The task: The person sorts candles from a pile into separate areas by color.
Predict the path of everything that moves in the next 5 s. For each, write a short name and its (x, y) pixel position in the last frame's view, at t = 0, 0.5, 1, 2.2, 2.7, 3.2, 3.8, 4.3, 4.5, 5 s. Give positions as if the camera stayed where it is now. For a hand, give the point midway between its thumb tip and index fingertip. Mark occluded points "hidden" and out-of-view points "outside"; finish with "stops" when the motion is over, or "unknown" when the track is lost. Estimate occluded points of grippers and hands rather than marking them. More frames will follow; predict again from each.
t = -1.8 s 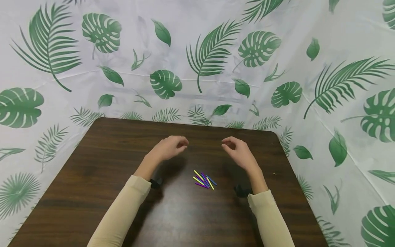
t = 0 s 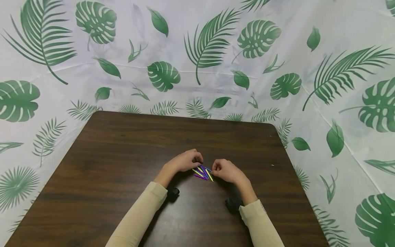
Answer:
blue candle: (209, 169) (209, 168) (209, 168) (218, 152) (220, 149) stops
right hand: (214, 172) (215, 172) (215, 171) (223, 154) (225, 150) (224, 149) (223, 150) (220, 156) (218, 167) (218, 173)

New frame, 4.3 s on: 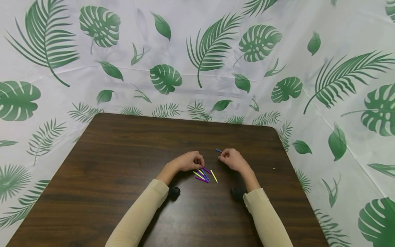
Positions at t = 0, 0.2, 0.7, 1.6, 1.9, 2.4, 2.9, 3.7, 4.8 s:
purple candle: (206, 169) (206, 169) (207, 169) (204, 150) (205, 146) (205, 146) stops
left hand: (204, 167) (204, 167) (203, 167) (200, 149) (202, 145) (201, 146) (200, 145) (198, 145) (207, 156)
right hand: (221, 159) (219, 169) (219, 175) stops

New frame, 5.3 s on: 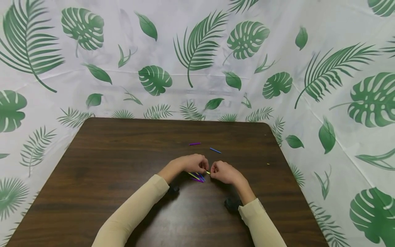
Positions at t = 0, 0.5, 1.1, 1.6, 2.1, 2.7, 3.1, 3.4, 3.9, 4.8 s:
yellow candle: (209, 173) (208, 173) (210, 173) (209, 173) (209, 173) (208, 172) (209, 172) (208, 170) (201, 152) (186, 142)
left hand: (208, 171) (209, 174) (209, 173) (209, 174) (207, 171) (210, 170) (209, 170) (206, 166) (198, 152) (185, 144)

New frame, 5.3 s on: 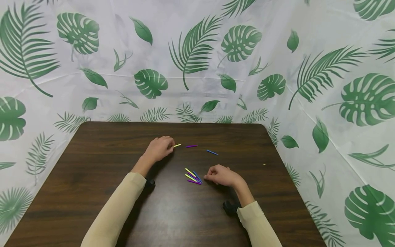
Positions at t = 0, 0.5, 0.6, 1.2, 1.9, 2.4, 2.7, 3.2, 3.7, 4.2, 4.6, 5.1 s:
left hand: (174, 148) (173, 147) (173, 147) (171, 147) (177, 147) (187, 155) (191, 162) (189, 168) stops
right hand: (209, 179) (209, 179) (210, 179) (209, 178) (208, 176) (202, 175) (200, 175) stops

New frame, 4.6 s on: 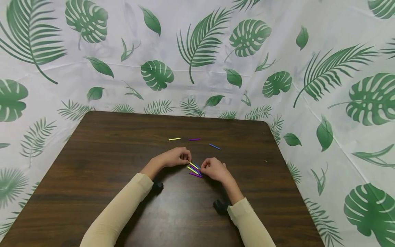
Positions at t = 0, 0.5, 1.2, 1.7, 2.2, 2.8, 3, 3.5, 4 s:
blue candle: (199, 167) (199, 167) (199, 167) (199, 166) (202, 162) (211, 153) (214, 150) (215, 146) (215, 145)
right hand: (203, 170) (203, 171) (204, 171) (205, 170) (206, 164) (216, 155) (218, 152) (220, 149) (220, 147)

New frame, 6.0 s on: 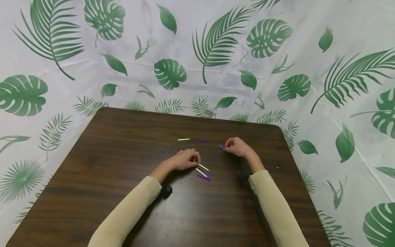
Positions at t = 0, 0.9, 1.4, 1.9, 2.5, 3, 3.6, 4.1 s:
yellow candle: (204, 167) (204, 167) (204, 167) (204, 166) (203, 166) (201, 162) (195, 153) (188, 147)
left hand: (201, 164) (201, 164) (199, 164) (199, 165) (199, 164) (197, 160) (190, 153) (184, 148)
right hand: (227, 149) (227, 149) (225, 150) (218, 163) (209, 171) stops

